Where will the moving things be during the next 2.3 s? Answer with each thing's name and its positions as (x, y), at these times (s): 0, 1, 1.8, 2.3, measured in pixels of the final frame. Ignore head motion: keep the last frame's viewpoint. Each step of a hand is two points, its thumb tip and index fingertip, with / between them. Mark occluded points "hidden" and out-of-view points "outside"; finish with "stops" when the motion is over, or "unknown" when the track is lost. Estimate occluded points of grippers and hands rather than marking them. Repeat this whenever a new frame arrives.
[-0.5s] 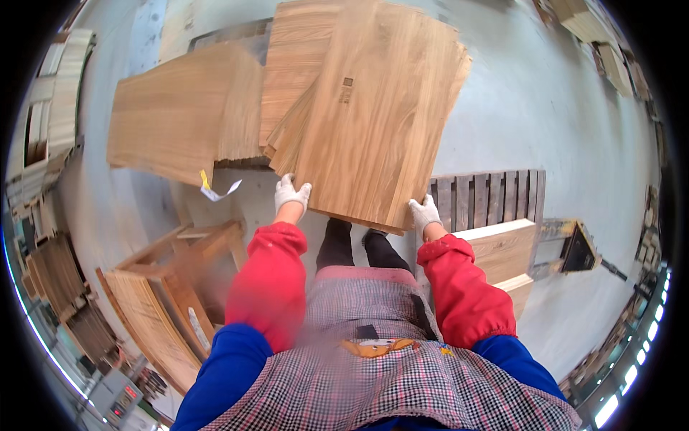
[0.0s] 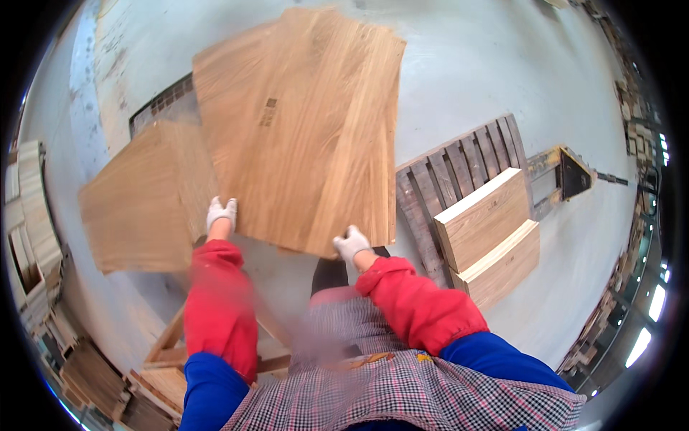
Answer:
bunch of wooden boards with a stamped logo: (304, 135) (316, 153) (341, 199) (342, 162)
left hand: (235, 198)/(219, 195) (229, 222)/(210, 214) (240, 250)/(243, 250) (200, 215)/(188, 206)
right hand: (337, 236)/(346, 235) (394, 155)/(397, 146) (441, 154)/(439, 153) (482, 143)/(475, 129)

